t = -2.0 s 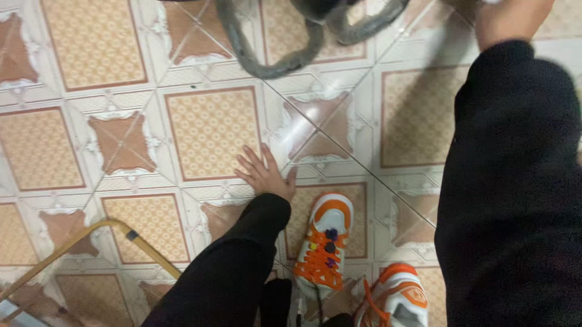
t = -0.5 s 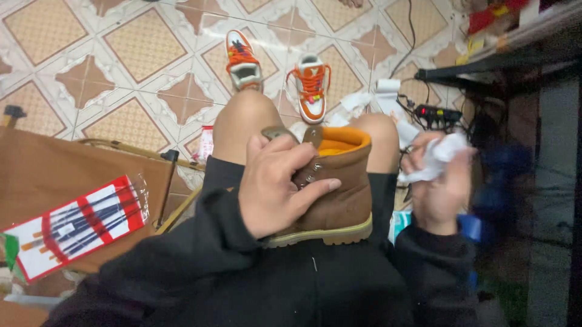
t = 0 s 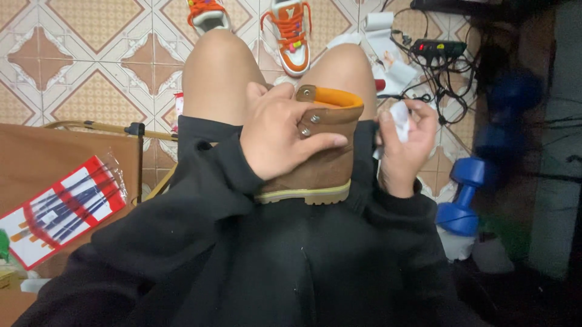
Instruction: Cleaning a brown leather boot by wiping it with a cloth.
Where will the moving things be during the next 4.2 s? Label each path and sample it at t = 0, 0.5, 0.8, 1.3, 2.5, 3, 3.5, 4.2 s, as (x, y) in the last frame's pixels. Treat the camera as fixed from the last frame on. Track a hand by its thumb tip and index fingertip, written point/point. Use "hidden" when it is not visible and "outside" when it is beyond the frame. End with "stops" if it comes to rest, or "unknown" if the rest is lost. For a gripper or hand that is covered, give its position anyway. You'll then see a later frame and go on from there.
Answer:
brown leather boot: (314, 162) (305, 145) (304, 140) (296, 138) (275, 147) (285, 138) (268, 138) (244, 144)
white wiping cloth: (400, 120) (384, 124) (385, 126) (385, 123) (366, 120) (373, 137) (355, 121) (279, 113)
left hand: (342, 143)/(334, 104) (299, 90)/(307, 94) (290, 72)/(303, 85) (258, 182)/(213, 86) (278, 218)/(287, 216) (272, 186)/(271, 181) (261, 153)/(247, 116) (249, 158)/(242, 128)
right hand: (385, 113)/(404, 107) (397, 113)/(388, 105) (393, 112)/(389, 108) (387, 114)/(388, 106) (363, 118)/(367, 112) (373, 128)/(377, 119) (350, 117)/(354, 109) (274, 116)/(273, 103)

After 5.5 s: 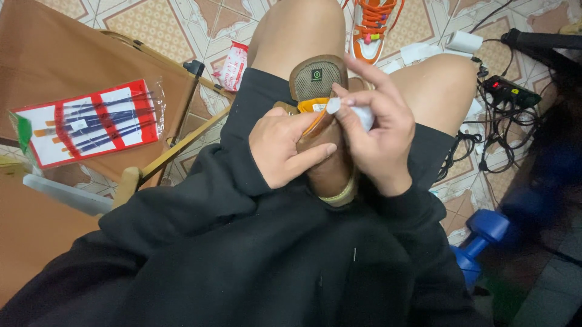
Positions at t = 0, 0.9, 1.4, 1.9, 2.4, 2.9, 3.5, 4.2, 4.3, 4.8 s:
brown leather boot: (326, 141) (324, 146) (326, 137) (324, 139) (320, 142) (317, 142) (322, 141) (334, 136) (335, 134) (341, 128)
white wiping cloth: (355, 114) (342, 124) (357, 121) (350, 125) (340, 137) (336, 137) (346, 125) (382, 119) (393, 129) (397, 147)
left hand: (330, 151)/(328, 126) (326, 154)/(324, 131) (326, 149)/(325, 129) (321, 153)/(322, 127) (320, 155)/(321, 129) (318, 156)/(318, 130) (316, 156)/(316, 129) (313, 156)/(319, 127) (311, 155)/(318, 126) (306, 152)/(312, 117)
right hand: (332, 108)/(335, 101) (325, 114)/(330, 109) (340, 111)/(346, 108) (327, 120)/(332, 117) (328, 123)/(330, 118) (330, 122)/(336, 117) (323, 125)/(329, 120) (389, 102)/(389, 101) (414, 107)/(408, 103) (428, 119)/(412, 111)

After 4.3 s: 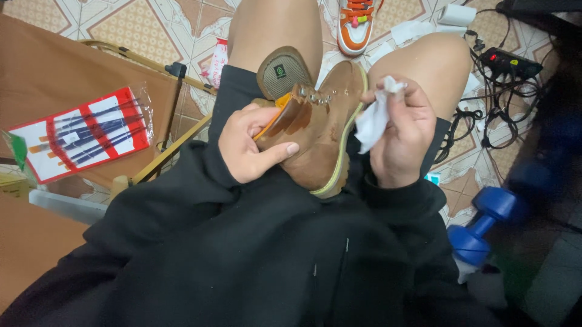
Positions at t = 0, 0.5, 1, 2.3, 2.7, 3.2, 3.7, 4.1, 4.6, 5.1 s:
brown leather boot: (316, 127) (323, 120) (323, 124) (311, 135) (310, 131) (327, 132) (351, 142) (349, 140) (352, 138) (391, 148)
white wiping cloth: (376, 115) (382, 134) (376, 137) (327, 127) (339, 116) (383, 129) (390, 127) (377, 143) (448, 158) (461, 164)
left hand: (295, 151)/(299, 120) (289, 148)/(292, 112) (280, 140)/(294, 121) (298, 147)/(302, 121) (297, 170)/(299, 122) (334, 175)/(347, 132) (366, 167)/(377, 134) (365, 169)/(366, 147) (357, 168)/(347, 121) (428, 171)/(413, 124)
right hand: (394, 91)/(387, 88) (410, 102)/(393, 96) (386, 113)/(392, 115) (311, 118)/(317, 111) (334, 115)/(336, 107) (387, 131)/(392, 121) (382, 131)/(379, 127) (384, 131)/(382, 129) (452, 137)/(462, 147) (468, 163)/(457, 154)

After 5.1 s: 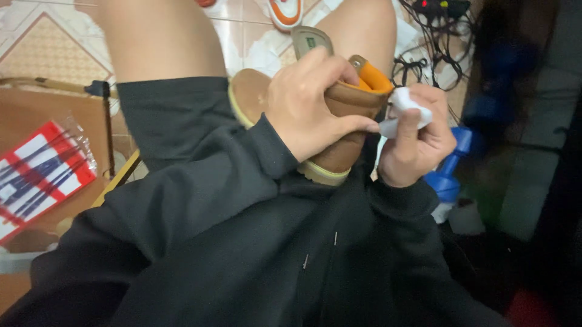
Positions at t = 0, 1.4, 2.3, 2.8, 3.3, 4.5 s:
brown leather boot: (332, 114) (329, 104) (315, 99) (306, 99) (304, 95) (308, 94)
white wiping cloth: (406, 111) (398, 111) (376, 119) (399, 103) (368, 133) (380, 125)
left hand: (375, 128)/(347, 82) (368, 127)/(378, 96) (360, 127)/(373, 93) (361, 132)/(373, 102) (357, 135)/(357, 117) (358, 130)/(355, 111)
right hand: (411, 109)/(401, 101) (389, 100)/(401, 97) (374, 106)/(383, 103) (379, 108)/(384, 107) (364, 127)/(368, 127) (369, 120)/(376, 121)

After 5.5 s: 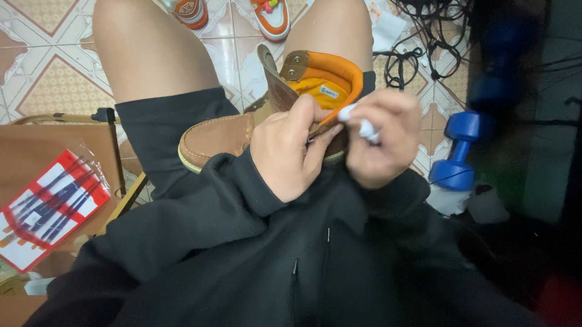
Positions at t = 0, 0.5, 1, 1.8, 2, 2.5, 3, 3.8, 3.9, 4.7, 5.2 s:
brown leather boot: (280, 109) (280, 109) (279, 107) (301, 98) (301, 100) (305, 103) (304, 95) stops
white wiping cloth: (360, 122) (373, 110) (366, 106) (383, 101) (383, 102) (367, 130) (362, 118) (340, 125) (344, 126) (361, 124) (332, 130)
left hand: (335, 129)/(320, 115) (336, 130)/(320, 115) (330, 122)/(318, 107) (309, 45)/(317, 33) (306, 49)/(315, 37) (321, 73)/(319, 31) (314, 82)/(289, 21) (317, 81)/(292, 24) stops
right hand: (351, 106)/(359, 105) (357, 103)/(362, 103) (354, 104)/(358, 101) (383, 97)/(384, 83) (384, 99)/(384, 85) (354, 126)/(358, 120) (340, 116)/(344, 111) (333, 119)/(336, 113) (329, 123)/(332, 117) (339, 123)/(341, 116) (325, 123)/(330, 117)

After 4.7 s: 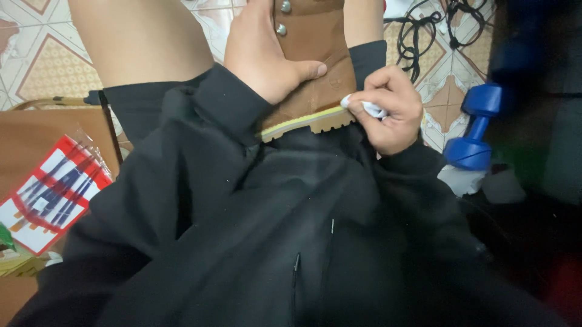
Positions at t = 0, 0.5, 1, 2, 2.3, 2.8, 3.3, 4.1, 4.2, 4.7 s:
brown leather boot: (307, 82) (305, 81) (309, 78) (303, 81) (299, 78) (280, 64) (222, 82) (206, 91) (207, 91) (215, 92)
white wiping cloth: (366, 107) (335, 115) (374, 104) (354, 119) (402, 109) (381, 81) (270, 87) (279, 83) (273, 87) (272, 89)
left hand: (323, 65)/outside (319, 63)/(292, 3) (320, 68)/(297, 4) (320, 76)/outside (282, 84)/outside (213, 129)/(200, 94) (199, 152)/(173, 128) (208, 147)/(171, 113) (211, 151)/(175, 118) (213, 142)/(181, 114)
right hand: (342, 107)/(344, 99) (327, 108)/(332, 100) (351, 108)/(354, 101) (346, 107)/(348, 108) (418, 93)/(410, 89) (393, 69)/(372, 67) (272, 101)/(265, 83) (272, 83)/(278, 64) (269, 89)/(276, 64) (253, 96)/(259, 93)

